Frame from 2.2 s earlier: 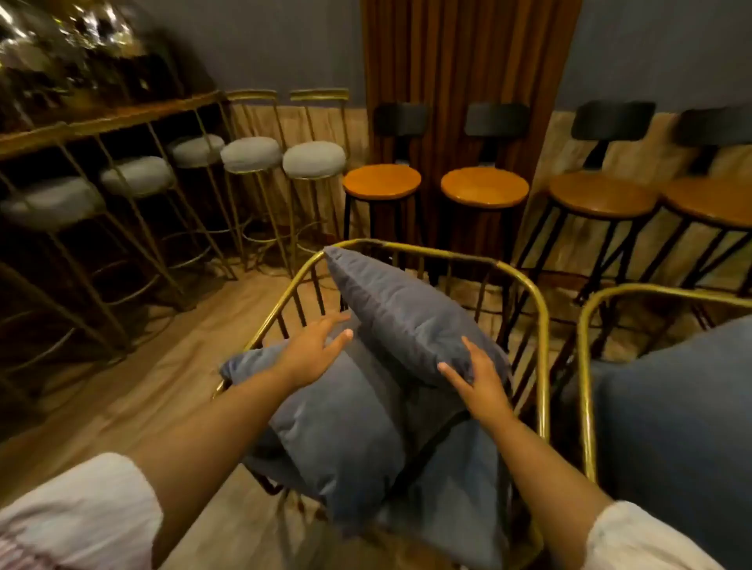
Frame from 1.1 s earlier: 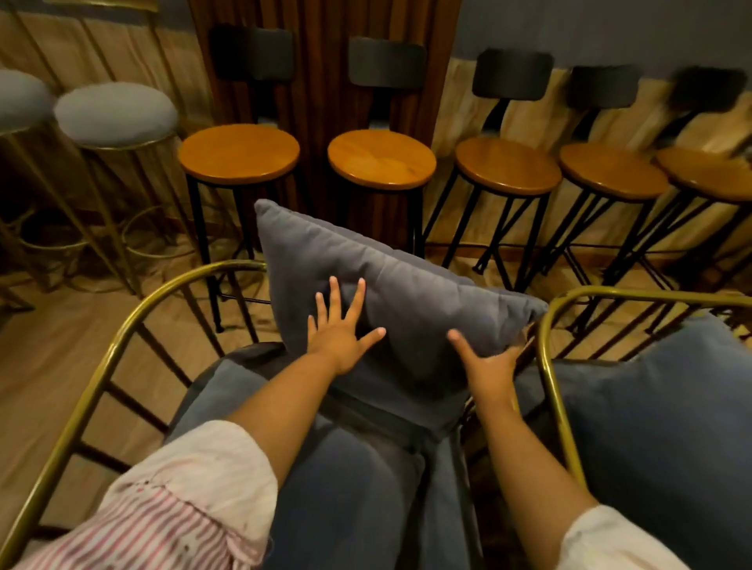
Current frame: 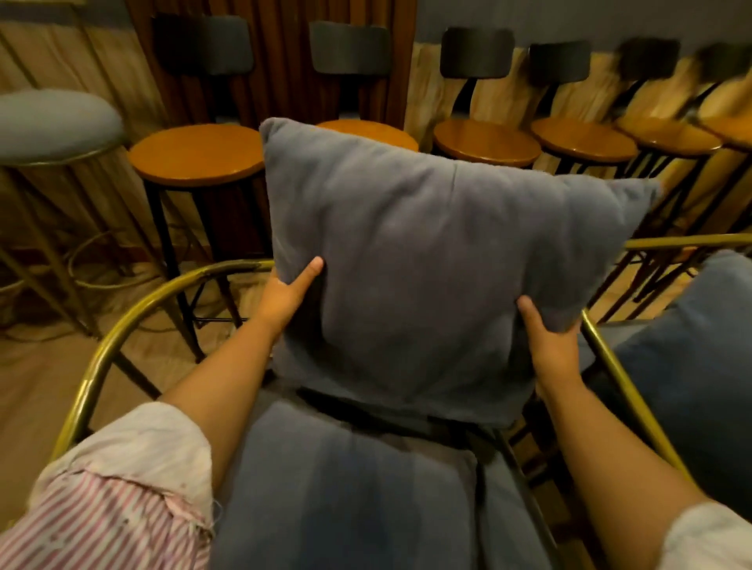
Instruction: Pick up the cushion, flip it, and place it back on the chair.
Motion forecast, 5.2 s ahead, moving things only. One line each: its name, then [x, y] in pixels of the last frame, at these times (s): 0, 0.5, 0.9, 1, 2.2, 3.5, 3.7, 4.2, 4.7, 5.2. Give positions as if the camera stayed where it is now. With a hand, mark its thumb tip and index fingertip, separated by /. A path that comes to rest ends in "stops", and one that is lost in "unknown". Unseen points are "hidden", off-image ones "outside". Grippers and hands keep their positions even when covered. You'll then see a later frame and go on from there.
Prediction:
grey-blue square cushion: [429, 276] [442, 255] [641, 401] [722, 431] outside [708, 331] [699, 301] stops
grey-blue square cushion: [347, 494] [347, 494] [347, 494] [347, 494] [347, 494] [347, 494] [347, 494] [347, 494] [347, 494] outside
left hand: [319, 258]/[297, 251] [293, 90]/[222, 83] outside/[611, 170] outside outside outside outside outside outside outside
right hand: [520, 295]/[563, 292] outside unknown

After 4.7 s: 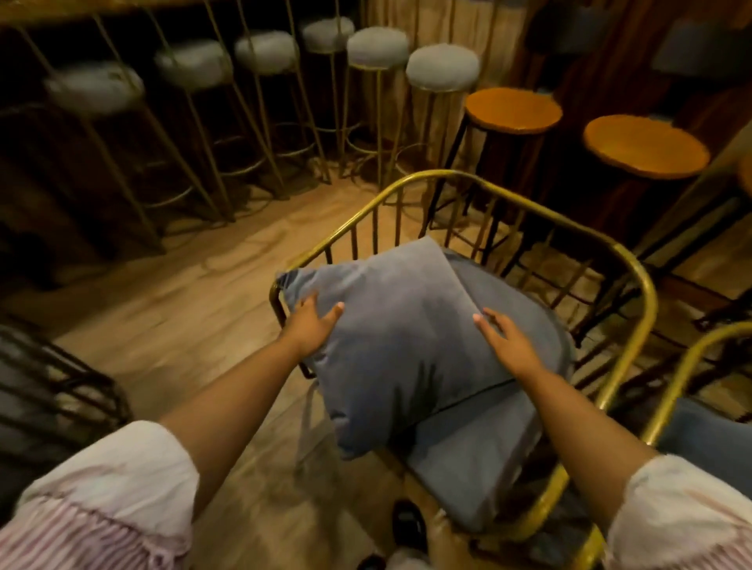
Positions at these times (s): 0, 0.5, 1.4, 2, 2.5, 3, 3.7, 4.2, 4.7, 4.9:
grey-blue square cushion: [394, 335] [383, 341] [410, 372] [409, 365] [426, 370] [423, 367] [421, 375] stops
left hand: [344, 302]/[320, 286] [336, 316]/[296, 320] [361, 324]/[330, 317] [370, 301]/[344, 299] [405, 316]/[369, 294] [408, 324]/[389, 301] [620, 391]/[594, 370] outside outside outside
right hand: [475, 321]/[482, 314] [439, 285]/[456, 287] [480, 342]/[494, 358] [481, 333]/[505, 354] [495, 361]/[522, 386] [493, 366]/[526, 392] [744, 459]/[744, 451] outside outside outside

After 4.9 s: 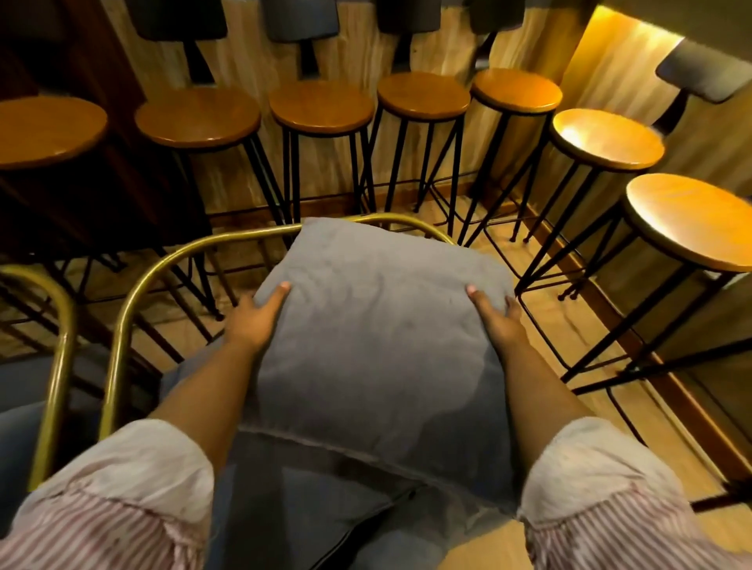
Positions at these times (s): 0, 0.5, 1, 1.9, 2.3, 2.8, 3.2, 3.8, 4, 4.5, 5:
grey-blue square cushion: [382, 347] [383, 339] [109, 377] outside outside outside outside outside outside stops
left hand: [286, 279]/[258, 291] [287, 258]/[253, 261] outside unknown
right hand: [469, 284]/[508, 296] [495, 277]/[511, 293] [295, 286]/[369, 279] outside outside outside outside outside outside outside/[50, 453] [250, 511]/[309, 456]

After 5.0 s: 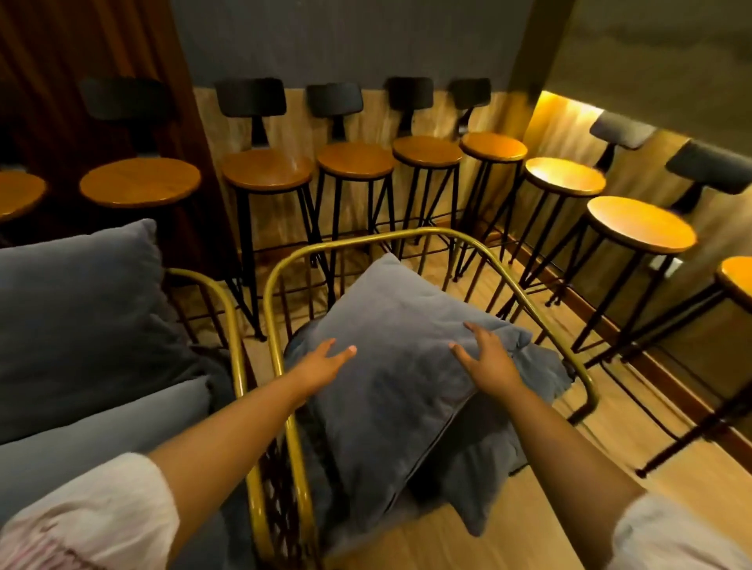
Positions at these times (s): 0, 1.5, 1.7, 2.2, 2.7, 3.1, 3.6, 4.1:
grey-blue square cushion: [394, 370] [397, 358] [393, 335] [253, 378] [77, 464] [104, 478] [92, 469] [92, 469]
left hand: [356, 345]/[333, 339] [355, 317]/[313, 328] [350, 301]/[304, 302] [136, 359]/[79, 369] outside outside [76, 468]/[50, 442] [382, 393]/[359, 379]
right hand: [448, 344]/[465, 325] [472, 285]/[487, 289] [480, 273]/[495, 269] [337, 301]/[357, 286] [129, 387]/[186, 356] [84, 470]/[133, 406] [182, 456]/[185, 448] [454, 390]/[451, 387]

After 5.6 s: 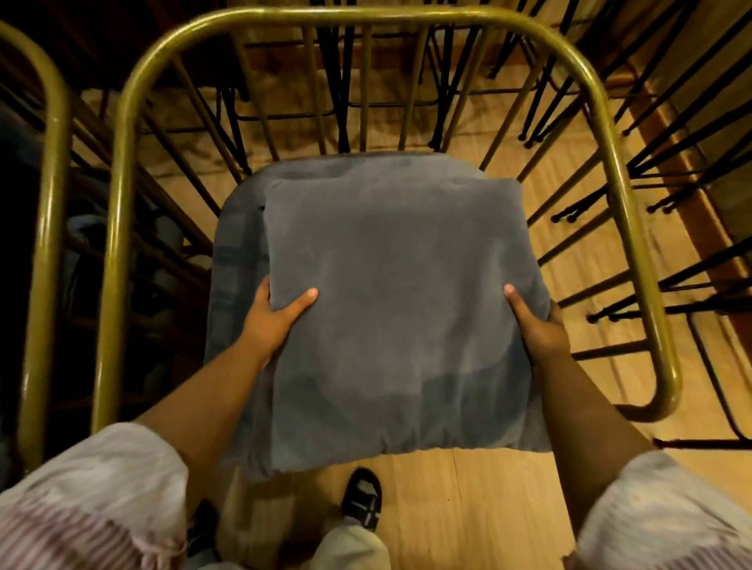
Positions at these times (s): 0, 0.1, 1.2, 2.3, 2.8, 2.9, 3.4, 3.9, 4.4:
grey-blue square cushion: outside outside outside outside [77, 238] [188, 243] [413, 128] outside [388, 51]
grey-blue square cushion: [399, 317] [396, 325] [400, 388] stops
left hand: [314, 290]/[284, 271] [314, 294]/[281, 276] outside outside unknown
right hand: [506, 283]/[536, 293] [505, 288]/[537, 298] outside outside outside/[223, 135] [281, 158]/[424, 144] outside outside [502, 10]/[504, 40]

